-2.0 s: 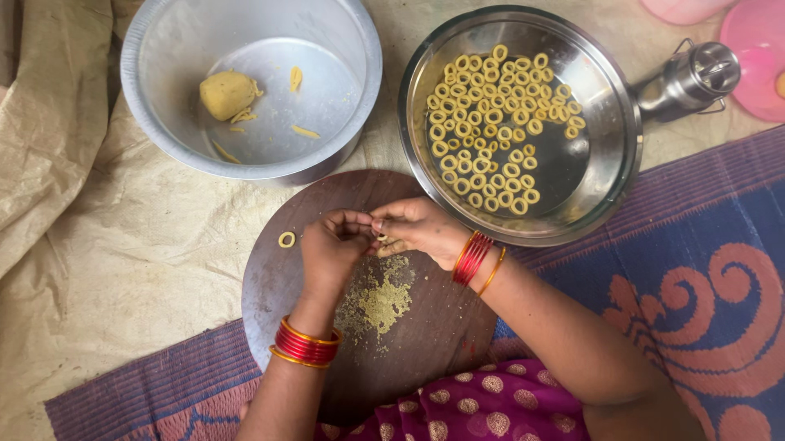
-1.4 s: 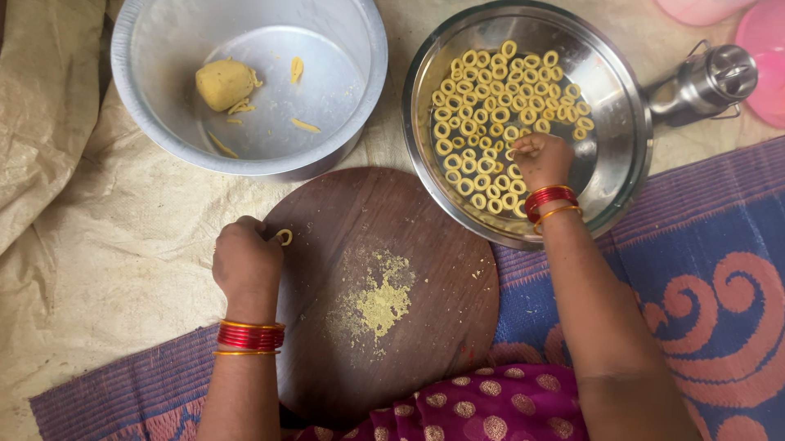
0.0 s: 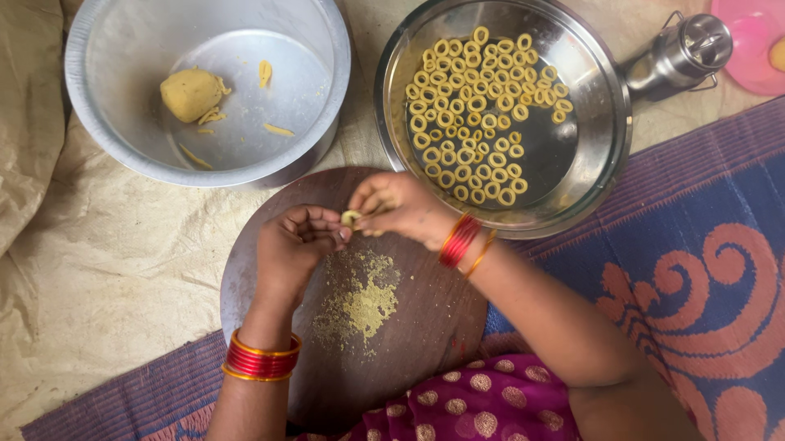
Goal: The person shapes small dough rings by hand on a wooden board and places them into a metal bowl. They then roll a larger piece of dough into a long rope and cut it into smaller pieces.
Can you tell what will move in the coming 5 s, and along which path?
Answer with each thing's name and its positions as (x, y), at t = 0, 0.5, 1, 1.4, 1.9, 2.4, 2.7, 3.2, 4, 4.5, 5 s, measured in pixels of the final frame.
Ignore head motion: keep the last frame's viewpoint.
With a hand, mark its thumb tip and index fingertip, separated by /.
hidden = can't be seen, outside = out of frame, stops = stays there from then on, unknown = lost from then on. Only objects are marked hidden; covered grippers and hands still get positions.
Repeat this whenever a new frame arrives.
small dough ring: (351, 219) (544, 124) (537, 127) (537, 127) (537, 127) (537, 127) (537, 127) (537, 127) hidden hidden hidden
aluminium pot: (208, 76) (208, 76) (208, 76) (208, 76) (208, 76) (208, 76) (208, 76) (208, 76) (212, 67) (43, 341) (83, 430)
round wooden board: (353, 298) (353, 298) (353, 298) (353, 298) (353, 298) (348, 315) (357, 289) (349, 290) (354, 305) stops
wide shallow steel bowl: (503, 115) (503, 115) (503, 115) (501, 144) (511, 139) (529, 151) (519, 133) stops
left hand: (342, 234)/(339, 219) (335, 246)/(317, 227) (323, 245)/(299, 218) outside/(123, 408) (181, 399)/(160, 378) (240, 338)/(195, 330) (255, 313)/(222, 315) (258, 324)/(209, 332) outside unknown
right hand: (362, 225)/(357, 211) (543, 119)/(547, 114) (526, 183)/(535, 186) (536, 238)/(533, 233) (532, 258)/(528, 253) (499, 276)/(521, 274) (467, 286)/(477, 284) (459, 277)/(470, 270) (207, 195)/(209, 177) (141, 437)/outside outside

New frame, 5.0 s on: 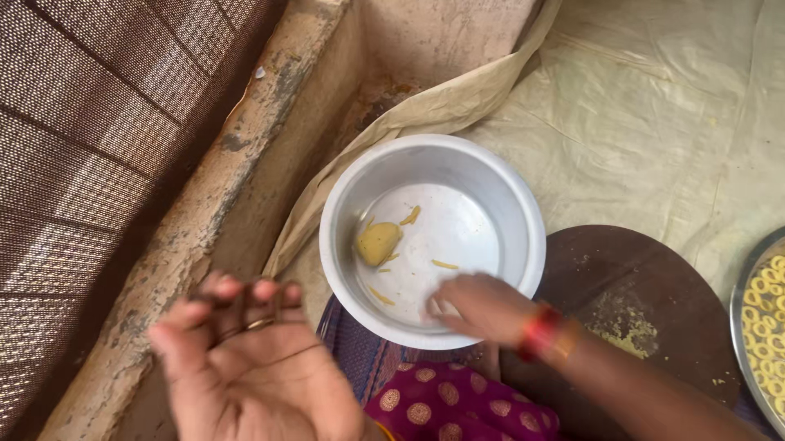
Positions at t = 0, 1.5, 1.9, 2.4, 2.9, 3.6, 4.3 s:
large piece of yellow dough: (378, 243) outside outside outside outside outside outside
left hand: (156, 347)/(211, 329) (613, 440)/(582, 418) (511, 421)/(493, 396) (493, 363)/(473, 345) (505, 358)/(481, 345) (449, 330)/(432, 325) (456, 320)/(429, 310)
right hand: (446, 322)/(442, 316) outside outside/(757, 418) outside/(769, 389) outside/(772, 408) (750, 395)/(714, 385) (770, 365)/(735, 359)

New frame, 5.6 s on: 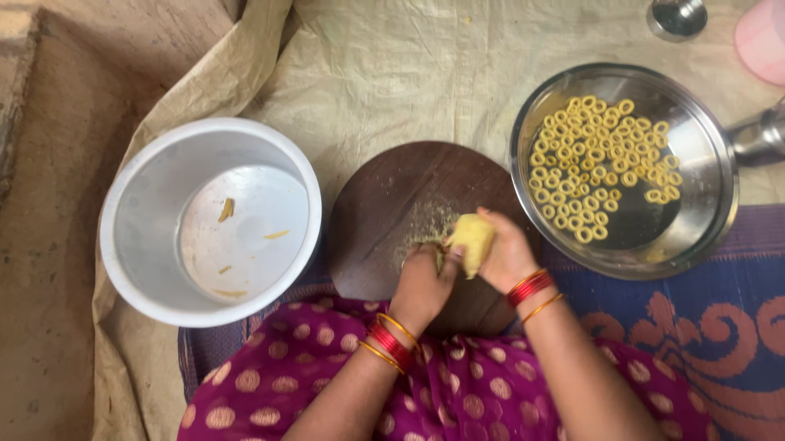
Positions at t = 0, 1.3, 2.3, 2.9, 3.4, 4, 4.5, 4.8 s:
large piece of yellow dough: (472, 241) (447, 215) (436, 215) (440, 208) (443, 202) (404, 194) (426, 233) (415, 189)
left hand: (464, 258)/(444, 255) (417, 203)/(419, 213) (380, 248)/(335, 217) (499, 336)/(500, 356) (387, 243)/(375, 200) (372, 229)/(366, 198) stops
right hand: (483, 210)/(459, 222) (432, 236)/(445, 202) (429, 232)/(428, 194) (409, 253)/(415, 225) (426, 191)/(433, 192) (382, 147)/(388, 110) (410, 257)/(412, 212) (369, 145)/(376, 108)

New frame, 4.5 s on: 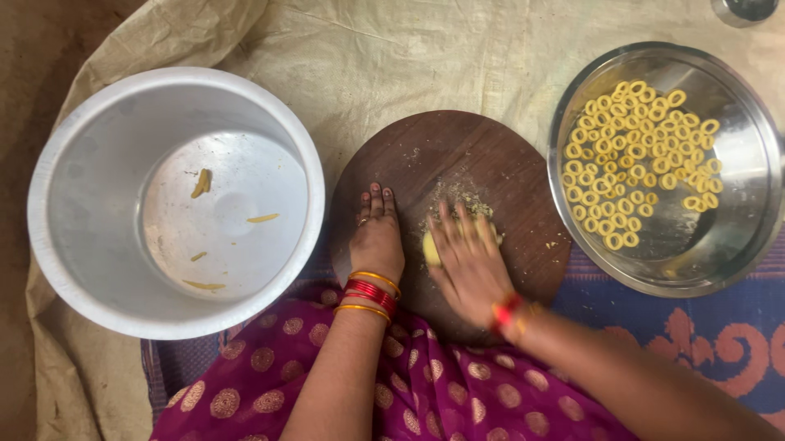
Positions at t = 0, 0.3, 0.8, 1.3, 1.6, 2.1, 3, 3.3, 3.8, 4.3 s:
large piece of yellow dough: (451, 243) (442, 188) (457, 228) (457, 251) (443, 233) (459, 237) (475, 258) (478, 235) (472, 248) (455, 188)
left hand: (383, 234)/(385, 189) (380, 228)/(383, 188) (382, 237)/(382, 190) (387, 245)/(380, 184) (380, 238)/(381, 185) (379, 238)/(383, 184) (380, 244)/(386, 176) (387, 195)/(352, 162) (383, 184)/(345, 166) (391, 199)/(367, 179)
right hand: (431, 268)/(437, 216) (392, 130)/(403, 83) (404, 227)/(392, 185) (413, 304)/(413, 253) (430, 249)/(431, 201) (443, 274)/(447, 218) (479, 292)/(469, 247) (418, 266)/(411, 224) (411, 297)/(406, 251) (421, 156)/(430, 108)

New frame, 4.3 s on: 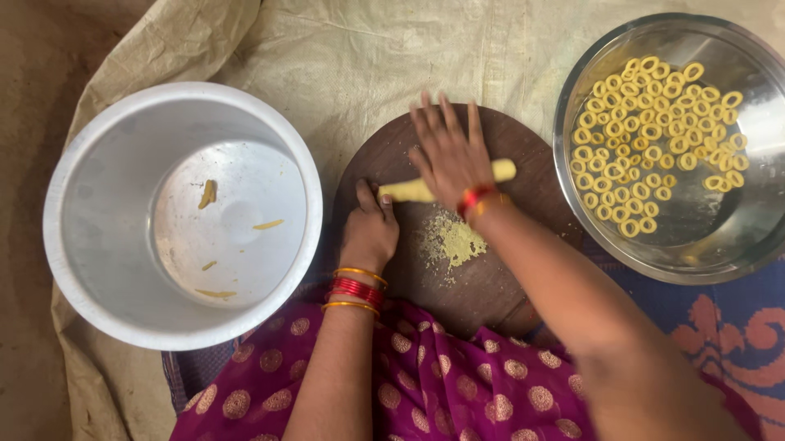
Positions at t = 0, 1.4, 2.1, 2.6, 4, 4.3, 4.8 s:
large piece of yellow dough: (446, 184) (467, 257) (510, 250) (506, 255) (308, 187) (179, 173) (266, 207)
left hand: (385, 199)/(360, 180) (383, 229)/(370, 181) (527, 265)/(532, 254) (531, 262)/(528, 268) (340, 191)/(323, 166) (182, 153)/(211, 173) (325, 172)/(301, 163)
right hand: (411, 154)/(417, 107) (526, 258)/(520, 216) (537, 268)/(534, 242) (538, 278)/(538, 245) (561, 236)/(543, 235) (556, 229)/(529, 238) (526, 251)/(515, 232)

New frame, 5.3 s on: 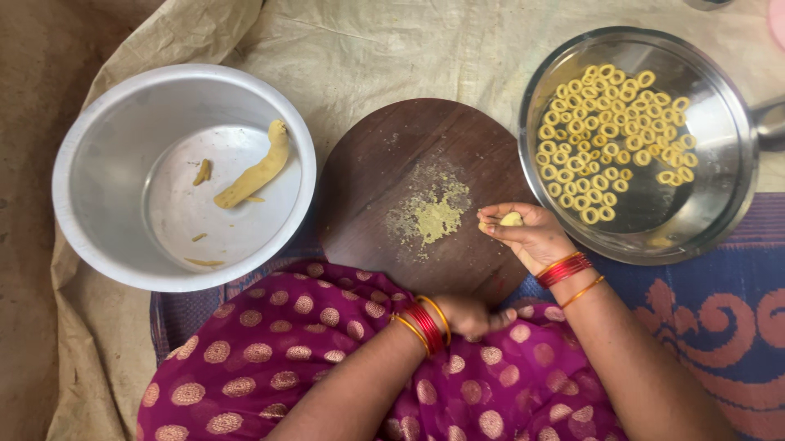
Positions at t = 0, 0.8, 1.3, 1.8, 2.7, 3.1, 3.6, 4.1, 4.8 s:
small dough ball: (512, 220) hidden hidden hidden hidden (424, 224) stops
left hand: (515, 317)/(482, 325) (348, 230)/(316, 221) (375, 227)/(360, 200) (370, 212)/(371, 215) (376, 214)/(372, 213) (419, 156)/(406, 177) (573, 249)/(561, 225) (592, 303)/(586, 246) (606, 325)/(605, 277)
right hand: (493, 228)/(488, 213) (466, 204)/(457, 181) (436, 205)/(441, 166) (416, 188)/(421, 147) (430, 173)/(438, 134) (457, 135)/(455, 114) (636, 113)/(556, 100) (762, 151)/(655, 102) outside/(662, 146)

